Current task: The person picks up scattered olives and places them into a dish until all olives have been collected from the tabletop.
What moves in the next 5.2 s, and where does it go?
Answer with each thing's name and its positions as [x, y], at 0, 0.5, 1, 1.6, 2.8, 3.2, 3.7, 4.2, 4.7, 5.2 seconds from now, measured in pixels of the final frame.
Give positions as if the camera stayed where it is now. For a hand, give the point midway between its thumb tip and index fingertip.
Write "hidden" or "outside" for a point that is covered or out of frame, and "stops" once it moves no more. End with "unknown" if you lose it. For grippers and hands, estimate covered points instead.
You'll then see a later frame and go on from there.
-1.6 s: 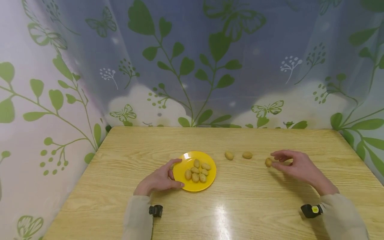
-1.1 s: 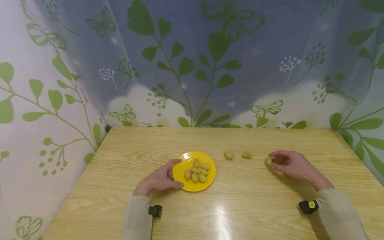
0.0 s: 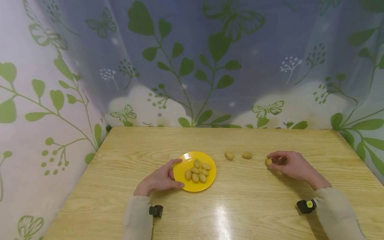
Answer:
yellow-green olive: [269, 162] [268, 163] [264, 161] [253, 159] [220, 158] [212, 158] [203, 159] [196, 161] [192, 163] [189, 164]
right hand: [263, 161] [263, 162] [261, 159] [250, 158] [218, 157] [210, 158] [202, 159] [196, 160] [192, 162] [190, 163]

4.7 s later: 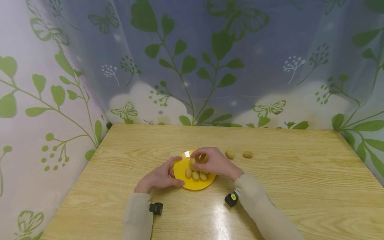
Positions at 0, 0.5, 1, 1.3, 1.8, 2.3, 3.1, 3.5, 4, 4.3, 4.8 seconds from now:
right hand: [192, 161] [190, 161] [192, 161] [193, 160] [203, 156] [216, 153] [237, 151] [245, 151] stops

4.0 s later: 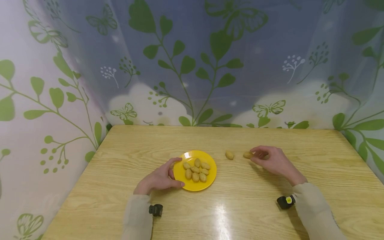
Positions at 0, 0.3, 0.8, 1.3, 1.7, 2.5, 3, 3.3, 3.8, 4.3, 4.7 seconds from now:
yellow-green olive: [248, 155] [247, 156] [248, 156] [247, 156] [243, 155] [227, 155] [216, 155] [211, 155] [203, 157] [196, 157] [192, 158]
right hand: [248, 154] [246, 154] [245, 154] [244, 155] [240, 153] [226, 154] [215, 154] [210, 155] [203, 156] [196, 157] [192, 157]

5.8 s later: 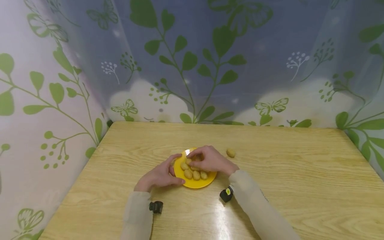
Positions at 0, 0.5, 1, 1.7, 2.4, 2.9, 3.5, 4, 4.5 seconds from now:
yellow-green olive: [231, 153] [231, 153] [231, 153] [231, 153] [230, 152] [230, 152] [227, 151] [217, 149] [203, 149]
right hand: [189, 159] [194, 155] [205, 148] [225, 146] [230, 150] [229, 151] [226, 150] [216, 148] [202, 148]

